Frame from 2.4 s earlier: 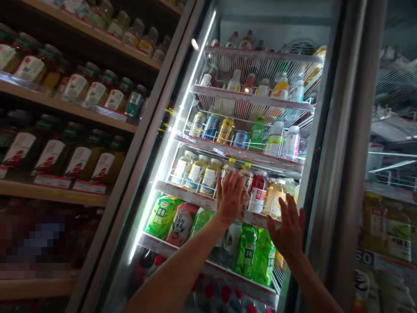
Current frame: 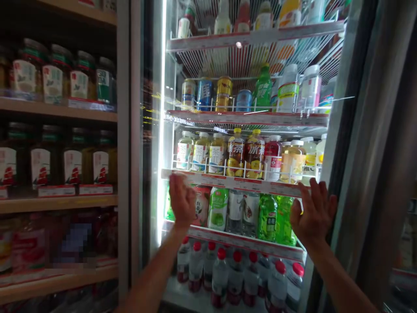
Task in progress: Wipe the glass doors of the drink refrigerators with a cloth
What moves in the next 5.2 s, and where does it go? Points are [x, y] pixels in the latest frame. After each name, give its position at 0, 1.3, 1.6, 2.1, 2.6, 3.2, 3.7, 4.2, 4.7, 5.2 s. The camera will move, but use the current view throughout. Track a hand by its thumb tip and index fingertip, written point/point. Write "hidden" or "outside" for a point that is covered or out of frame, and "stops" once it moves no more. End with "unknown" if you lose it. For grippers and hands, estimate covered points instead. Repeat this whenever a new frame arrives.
small white cloth: [179, 183] [231, 132] [211, 115] [170, 102] [216, 88] [297, 107] [303, 86] [238, 47] [263, 1] outside
left hand: [195, 192]/[186, 177] [246, 150]/[244, 130] [228, 131]/[223, 111] [197, 109]/[185, 92] [240, 106]/[235, 80] [290, 122]/[300, 99] [295, 105]/[305, 83] [241, 63]/[245, 40] [252, 26]/outside [241, 10]/outside
right hand: [295, 200]/[301, 183] [304, 174]/[312, 153] [308, 156]/[314, 136] [309, 155]/[317, 133] [309, 148]/[316, 127] [321, 141]/[339, 115] [312, 132]/[319, 108] [306, 55]/[318, 30] [324, 16]/outside outside

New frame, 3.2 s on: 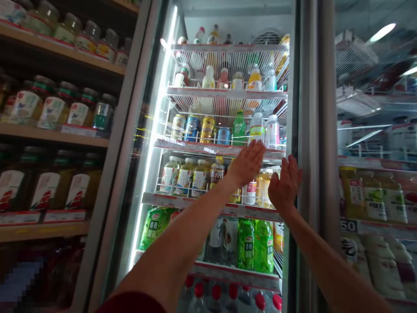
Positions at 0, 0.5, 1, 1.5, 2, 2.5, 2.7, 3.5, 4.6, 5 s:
small white cloth: [256, 149] [259, 135] [214, 105] [230, 82] [220, 73] [180, 49] [202, 51] [175, 24] [207, 34] [205, 34]
left hand: [252, 159]/[257, 143] [254, 147]/[260, 133] [217, 116]/[219, 102] [223, 94]/[225, 75] [217, 84]/[219, 67] [191, 63]/[187, 45] [201, 63]/[199, 44] [193, 36]/[187, 22] [203, 43]/[204, 29] [199, 44]/[197, 32]
right hand: [274, 174]/[282, 157] [268, 167]/[270, 151] [259, 116]/[264, 102] [268, 95]/[275, 75] [265, 83]/[272, 61] [255, 76]/[259, 57] [256, 76]/[259, 57] [249, 58]/[254, 43] [230, 40]/[233, 27] [230, 43]/[231, 31]

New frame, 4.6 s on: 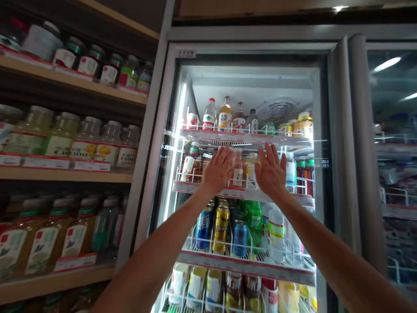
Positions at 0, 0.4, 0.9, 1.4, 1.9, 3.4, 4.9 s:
small white cloth: [229, 156] [226, 156] [215, 195] [182, 196] [178, 199] [245, 196] [292, 187]
left hand: [225, 166]/[226, 151] [220, 167]/[218, 152] [208, 203]/[213, 189] [188, 209]/[188, 194] [195, 218]/[195, 204] [182, 192]/[176, 175] [182, 194]/[176, 194]
right hand: [257, 167]/[260, 152] [256, 168]/[257, 153] [254, 180]/[258, 164] [256, 181]/[258, 165] [254, 193]/[256, 176] [243, 207]/[242, 192] [284, 196]/[287, 181]

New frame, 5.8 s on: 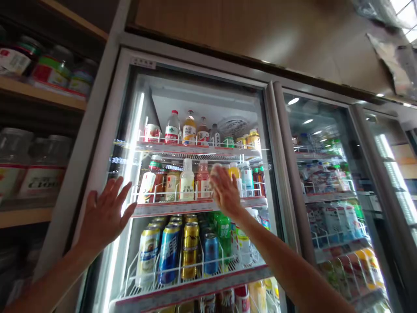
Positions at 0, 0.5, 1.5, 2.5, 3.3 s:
small white cloth: [216, 172] [209, 160] [236, 180] [264, 204] [267, 222]
right hand: [220, 186]/[214, 173] [211, 173]/[205, 160] [240, 191]/[234, 179] [251, 213]/[251, 198] [259, 233]/[260, 217]

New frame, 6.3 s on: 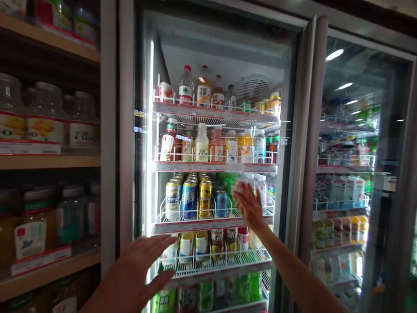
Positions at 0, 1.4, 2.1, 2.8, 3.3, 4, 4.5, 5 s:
small white cloth: [242, 190] [246, 206] [234, 212] [259, 177] [287, 168] [280, 144] [278, 119] [223, 110]
right hand: [241, 199]/[236, 190] [246, 217]/[242, 206] [239, 222]/[234, 212] [258, 187]/[262, 174] [267, 180]/[269, 168] [266, 156]/[266, 143] [266, 131]/[267, 117] [233, 124]/[227, 112]

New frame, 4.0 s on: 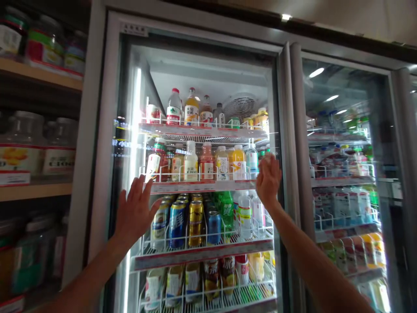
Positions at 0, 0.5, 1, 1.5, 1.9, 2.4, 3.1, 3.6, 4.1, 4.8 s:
small white cloth: [268, 161] [263, 135] [206, 129] [162, 136] [113, 155] [141, 163] [224, 183] [269, 180] [265, 204] [232, 201]
left hand: [159, 199]/[152, 180] [154, 181]/[146, 164] [141, 171]/[133, 156] [125, 176]/[119, 158] [92, 190]/[87, 170] [103, 185]/[94, 167] [174, 203]/[172, 183] [188, 220]/[187, 198] [198, 235]/[197, 213] [178, 257]/[175, 234]
right hand: [254, 174]/[253, 160] [252, 147]/[252, 134] [216, 142]/[210, 131] [176, 143]/[162, 130] [135, 158]/[114, 152] [152, 176]/[133, 170] [231, 191]/[223, 180] [259, 200]/[254, 187] [262, 224]/[257, 210] [229, 228]/[222, 216]

